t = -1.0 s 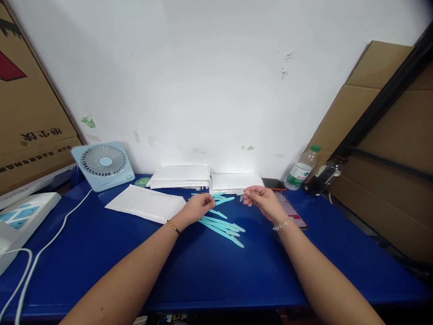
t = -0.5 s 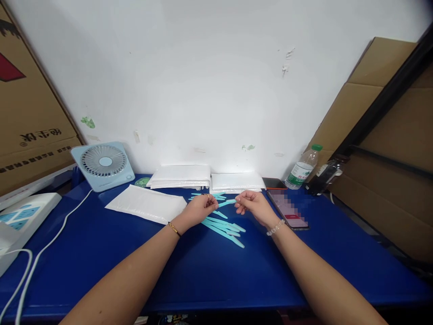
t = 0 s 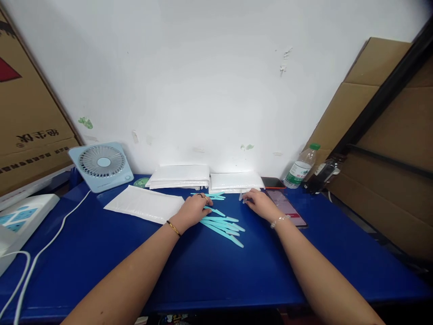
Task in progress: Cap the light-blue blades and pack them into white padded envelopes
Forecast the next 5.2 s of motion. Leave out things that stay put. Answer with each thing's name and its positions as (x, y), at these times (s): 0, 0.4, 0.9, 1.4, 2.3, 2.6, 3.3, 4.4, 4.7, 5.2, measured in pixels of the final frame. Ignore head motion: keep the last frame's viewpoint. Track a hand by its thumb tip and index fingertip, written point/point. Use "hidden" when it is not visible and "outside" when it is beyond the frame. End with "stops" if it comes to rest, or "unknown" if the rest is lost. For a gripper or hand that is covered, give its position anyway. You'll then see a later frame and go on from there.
light-blue blade: (214, 210) (216, 204) (220, 201) (221, 216) (221, 216) (221, 216) (221, 216) hidden hidden hidden
light-blue blade: hidden hidden hidden (214, 196) (218, 198) (218, 198) (218, 197) (222, 214) stops
small clear blade cap: hidden hidden hidden (242, 195) (240, 196) (240, 194) (240, 197) (235, 212) stops
left hand: (210, 210)/(212, 208) (213, 204)/(211, 206) (218, 204)/(214, 205) (212, 204)/(212, 200) (210, 199)/(208, 203) (211, 198)/(208, 203) (210, 199)/(208, 204) (207, 207)/(207, 209) (211, 202)/(209, 203) (214, 203)/(211, 204)
right hand: (250, 201)/(244, 200) (247, 205)/(240, 201) (237, 196)/(239, 195) (249, 195)/(248, 195) (244, 198)/(243, 195) (244, 191)/(245, 191) (244, 195)/(245, 194) (243, 201)/(240, 202) (241, 195)/(243, 194) (235, 197)/(238, 196)

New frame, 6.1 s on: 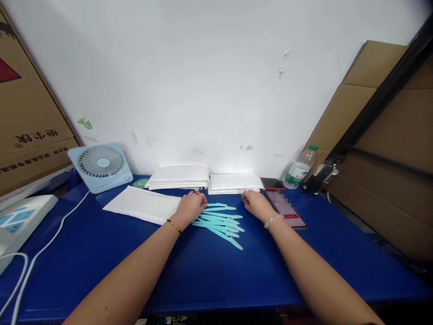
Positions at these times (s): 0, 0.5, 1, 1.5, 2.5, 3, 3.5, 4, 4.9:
white padded envelope: (143, 205) (143, 205) (143, 205) (143, 205) (143, 205) (143, 205) (143, 205) (144, 206) (228, 257)
bunch of light-blue blades: (220, 224) (220, 224) (220, 224) (220, 224) (225, 221) (227, 214) (245, 204) (254, 197) (272, 189)
left hand: (206, 205)/(205, 206) (205, 205)/(205, 206) (206, 202)/(205, 203) (209, 202)/(209, 204) (216, 226)/(219, 219) (227, 218)/(222, 216) (223, 256)/(236, 215) (168, 225)/(183, 202) (231, 207)/(253, 215)
right hand: (249, 201)/(244, 202) (241, 200)/(240, 201) (237, 203)/(235, 202) (232, 203)/(228, 202) (231, 227)/(226, 220) (237, 197)/(227, 188) (237, 198)/(233, 208) (241, 191)/(238, 190) (267, 177)/(261, 186)

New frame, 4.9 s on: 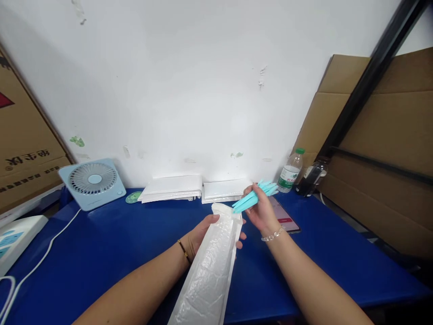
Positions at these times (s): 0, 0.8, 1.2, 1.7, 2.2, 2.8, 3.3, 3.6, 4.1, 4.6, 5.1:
white padded envelope: (210, 269) (193, 270) (177, 281) (197, 244) (211, 226) (214, 207) (228, 186) (232, 186) stops
white padded envelope: (172, 186) (172, 186) (172, 186) (172, 186) (172, 186) (172, 186) (172, 186) (172, 187) (196, 203) (193, 196) (160, 176)
bunch of light-blue blades: (254, 197) (213, 211) hidden hidden hidden hidden hidden hidden hidden hidden hidden
left hand: (219, 216)/(243, 223) (199, 211)/(223, 215) (185, 214)/(214, 214) (186, 219)/(227, 213) (211, 223)/(221, 219) (211, 213)/(227, 215) (191, 198)/(195, 199) (189, 195)/(195, 196) (185, 192)/(179, 186) (184, 182)/(173, 171) (155, 153)/(149, 141)
right hand: (254, 183)/(250, 192) (217, 208)/(210, 202) (212, 213)/(218, 210) (214, 182)/(219, 185) (232, 160)/(230, 167) (242, 183)/(240, 186) (227, 183)/(228, 174) (197, 191)/(193, 188) (228, 220)/(219, 215) (214, 239)/(212, 202) (213, 232)/(209, 213)

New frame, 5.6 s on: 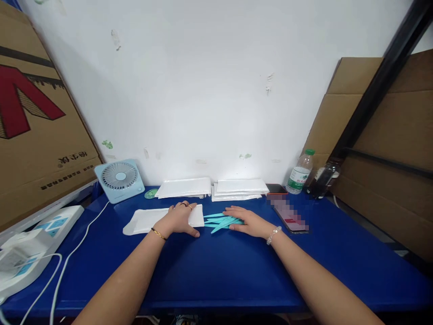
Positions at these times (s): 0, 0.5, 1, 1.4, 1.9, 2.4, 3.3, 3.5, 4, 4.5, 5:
white padded envelope: (162, 219) (178, 219) (156, 218) stops
bunch of light-blue blades: (221, 221) (232, 219) (225, 222) stops
light-blue blade: hidden hidden (226, 210) (228, 208) (218, 200) (220, 205) (220, 205) (220, 205) (220, 205) (220, 205) hidden
left hand: (199, 233)/(199, 203) (206, 222)/(206, 207) (217, 210)/(218, 206) (222, 207)/(220, 212) (212, 200)/(211, 208) (215, 213)/(214, 213) (214, 213)/(211, 214) (208, 203)/(206, 203) (217, 218)/(213, 218) (215, 205)/(214, 199) (226, 214)/(222, 215)
right hand: (232, 226)/(224, 213) (239, 213)/(232, 206) (238, 212)/(239, 214) (238, 208)/(238, 211) (246, 203)/(246, 206) (230, 216)/(232, 215) (236, 215)/(239, 216) (243, 205)/(245, 206) (229, 215)/(231, 218) (248, 213)/(249, 211) (243, 217)/(246, 218)

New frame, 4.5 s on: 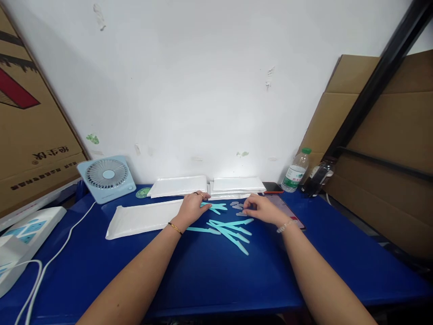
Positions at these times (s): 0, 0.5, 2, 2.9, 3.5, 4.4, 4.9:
light-blue blade: (204, 230) (204, 230) (204, 230) (204, 230) (204, 230) (207, 205) hidden
left hand: (211, 205)/(210, 198) (223, 214)/(219, 215) (212, 213)/(211, 210) (219, 225)/(215, 224) (207, 205)/(206, 206) (207, 209)/(205, 211) (210, 207)/(210, 209)
right hand: (245, 213)/(246, 211) (240, 217)/(243, 218) (244, 240)/(245, 235) (243, 249)/(245, 240) (243, 208)/(245, 211) (245, 201)/(244, 204) (244, 202)/(243, 197)

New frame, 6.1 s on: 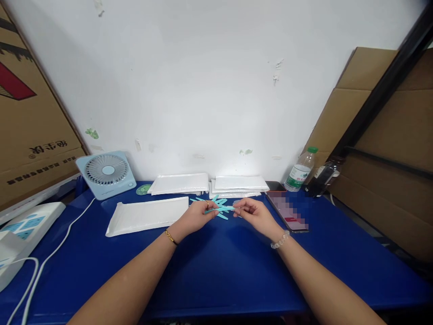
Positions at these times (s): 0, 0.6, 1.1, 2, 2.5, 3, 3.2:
light-blue blade: (220, 209) (219, 236) stops
light-blue blade: hidden (213, 210) (225, 210) (224, 203) (227, 207) (223, 232) (224, 237)
small clear blade cap: (231, 209) (237, 233) (237, 233) (237, 233) (237, 233) hidden hidden
left hand: (220, 213)/(219, 215) (206, 214)/(204, 217) (213, 210)/(210, 216) (219, 205)/(207, 217) (219, 209)/(208, 219) (211, 212)/(209, 212) (205, 209)/(206, 207)
right hand: (236, 211)/(235, 209) (248, 214)/(246, 214) (245, 223)/(242, 220) (252, 197)/(250, 195) (248, 201)/(246, 199) (243, 224)/(244, 224) (248, 213)/(246, 212)

